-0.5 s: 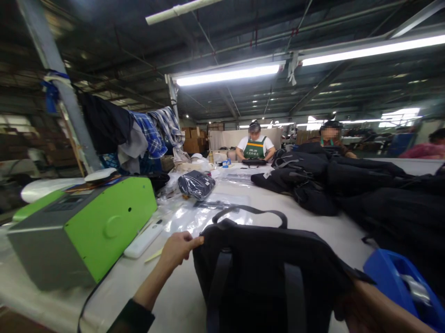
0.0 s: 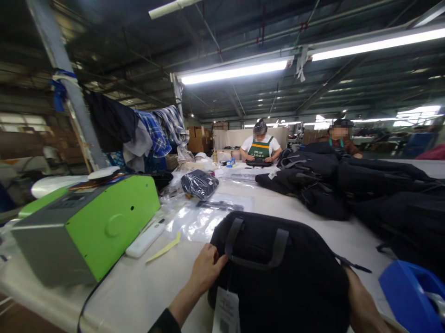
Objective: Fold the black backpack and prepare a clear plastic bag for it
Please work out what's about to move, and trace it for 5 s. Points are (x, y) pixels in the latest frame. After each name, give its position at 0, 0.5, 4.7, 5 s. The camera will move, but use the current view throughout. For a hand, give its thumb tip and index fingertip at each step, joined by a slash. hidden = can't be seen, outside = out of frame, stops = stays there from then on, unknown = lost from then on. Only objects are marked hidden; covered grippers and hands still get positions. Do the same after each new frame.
black backpack: (278, 276) (276, 271) (273, 291) (267, 281)
left hand: (225, 252)/(218, 260) (225, 263)/(230, 258) (219, 272)/(216, 260) (230, 246)/(229, 245)
right hand: (340, 261)/(327, 262) (328, 260)/(343, 261) (331, 292)/(326, 295) (304, 256)/(303, 265)

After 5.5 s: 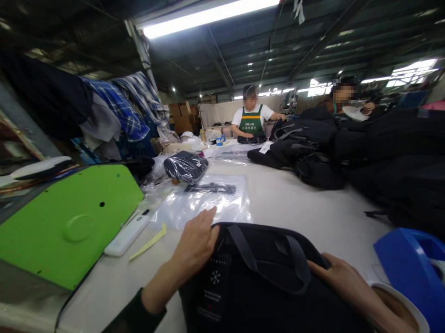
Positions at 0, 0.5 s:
left hand: (216, 233)/(216, 215) (243, 266)/(235, 239)
right hand: (301, 257)/(312, 271) (265, 283)/(263, 247)

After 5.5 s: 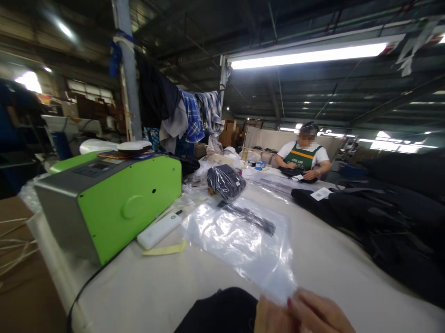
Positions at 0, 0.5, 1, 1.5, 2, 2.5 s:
black backpack: hidden (229, 302) (232, 310) (237, 321) outside outside
clear plastic bag: hidden (240, 236) (250, 245) (257, 255) (259, 257) (261, 258)

